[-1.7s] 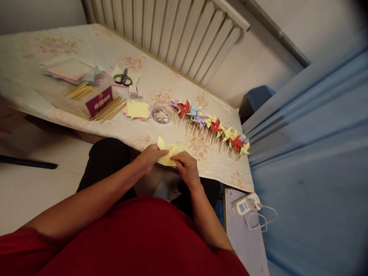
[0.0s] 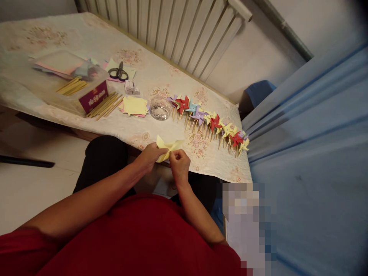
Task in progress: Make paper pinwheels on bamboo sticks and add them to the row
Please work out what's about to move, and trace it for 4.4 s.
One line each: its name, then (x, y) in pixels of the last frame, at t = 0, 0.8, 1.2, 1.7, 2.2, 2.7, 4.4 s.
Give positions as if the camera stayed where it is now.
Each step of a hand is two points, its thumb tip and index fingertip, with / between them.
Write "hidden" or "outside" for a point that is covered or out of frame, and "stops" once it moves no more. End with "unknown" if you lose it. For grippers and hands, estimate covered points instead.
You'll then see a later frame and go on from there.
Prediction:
right hand: (172, 153)/(172, 157) (171, 153)/(171, 158) (172, 153)/(172, 158) (172, 153)/(172, 158) (171, 152)/(171, 157) (182, 147)/(187, 139) (168, 154)/(168, 154)

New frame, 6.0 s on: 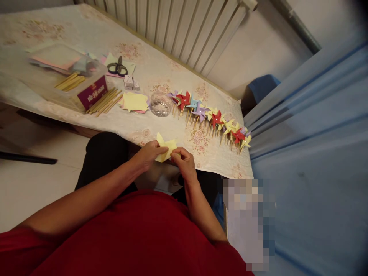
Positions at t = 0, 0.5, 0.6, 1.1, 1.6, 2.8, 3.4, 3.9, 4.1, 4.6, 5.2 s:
yellow paper pinwheel: (166, 148) (166, 147) (166, 147) (165, 147) (165, 148) (166, 147) (165, 147) (167, 149) (166, 150) (165, 144) (171, 130)
left hand: (171, 149)/(167, 149) (171, 149)/(167, 149) (171, 150)/(167, 150) (170, 150)/(167, 149) (170, 150)/(170, 147) (169, 150)/(168, 148) (169, 151)/(168, 149) (169, 152)/(169, 150) (169, 152)/(168, 150) (167, 146)/(167, 144) (171, 130)/(172, 130)
right hand: (171, 154)/(171, 156) (171, 151)/(172, 156) (171, 152)/(172, 156) (169, 154)/(169, 154) (170, 152)/(171, 155) (170, 151)/(170, 155) (169, 151)/(170, 154) (170, 150)/(171, 153) (169, 151)/(170, 154) (166, 145)/(167, 147) (182, 123)/(183, 125)

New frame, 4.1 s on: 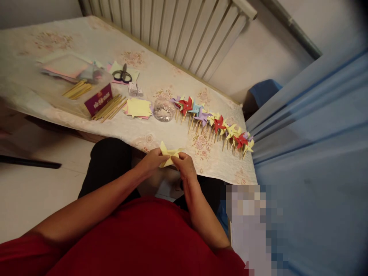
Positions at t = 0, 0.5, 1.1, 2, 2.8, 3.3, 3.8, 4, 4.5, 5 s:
yellow paper pinwheel: (169, 156) (168, 149) (174, 135) (174, 135) (174, 132) (174, 128) stops
left hand: (172, 158)/(172, 157) (170, 152)/(170, 150) (174, 136)/(175, 136) (173, 135)/(175, 134) (173, 132)/(173, 132) (173, 129)/(173, 129) stops
right hand: (172, 157)/(173, 160) (170, 151)/(170, 153) (185, 129)/(186, 131) (160, 112)/(159, 113) (165, 108)/(162, 108) (183, 143)/(184, 144) (181, 150)/(178, 151) (180, 150)/(178, 151) stops

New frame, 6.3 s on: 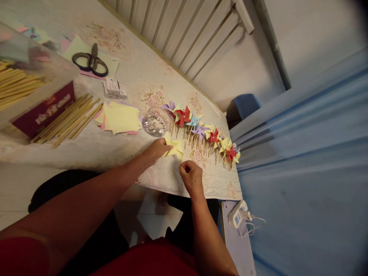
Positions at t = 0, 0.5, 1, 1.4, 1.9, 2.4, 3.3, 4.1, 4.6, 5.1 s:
right hand: (182, 168)/(180, 169) (178, 150)/(176, 152) (177, 150)/(175, 153) (177, 151)/(175, 154) (176, 150)/(174, 152) (176, 150)/(173, 152) (173, 149)/(172, 152) (172, 148)/(178, 147) (173, 148)/(175, 150) (174, 149)/(177, 152)

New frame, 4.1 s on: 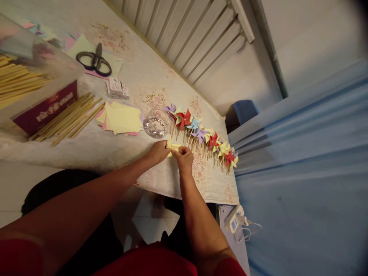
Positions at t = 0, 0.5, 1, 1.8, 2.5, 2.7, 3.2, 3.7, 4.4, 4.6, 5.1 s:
yellow paper pinwheel: (173, 147) (173, 148) (173, 150) (174, 151) (170, 153) (167, 153) (166, 154) (169, 155) stops
left hand: (169, 149)/(170, 149) (171, 151)/(173, 147) (173, 153)/(176, 150) (176, 153)/(176, 148) (172, 154)/(170, 150) (169, 155)/(166, 151) (166, 157)/(164, 152) (169, 157)/(168, 153) stops
right hand: (172, 150)/(177, 149) (173, 150)/(175, 152) (174, 151)/(177, 155) (179, 164)/(177, 164) stops

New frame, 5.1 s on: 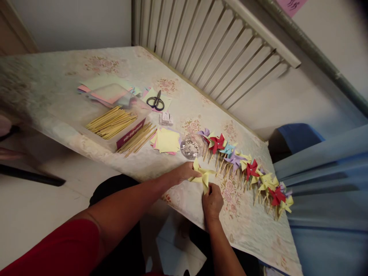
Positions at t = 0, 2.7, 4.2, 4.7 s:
yellow paper pinwheel: (203, 176) hidden (208, 170) (208, 171)
bamboo stick: hidden (197, 182) (225, 201) (230, 204)
right hand: (210, 187)/(207, 185) (202, 179)/(203, 180) (224, 198)/(224, 192) (229, 198)/(229, 192)

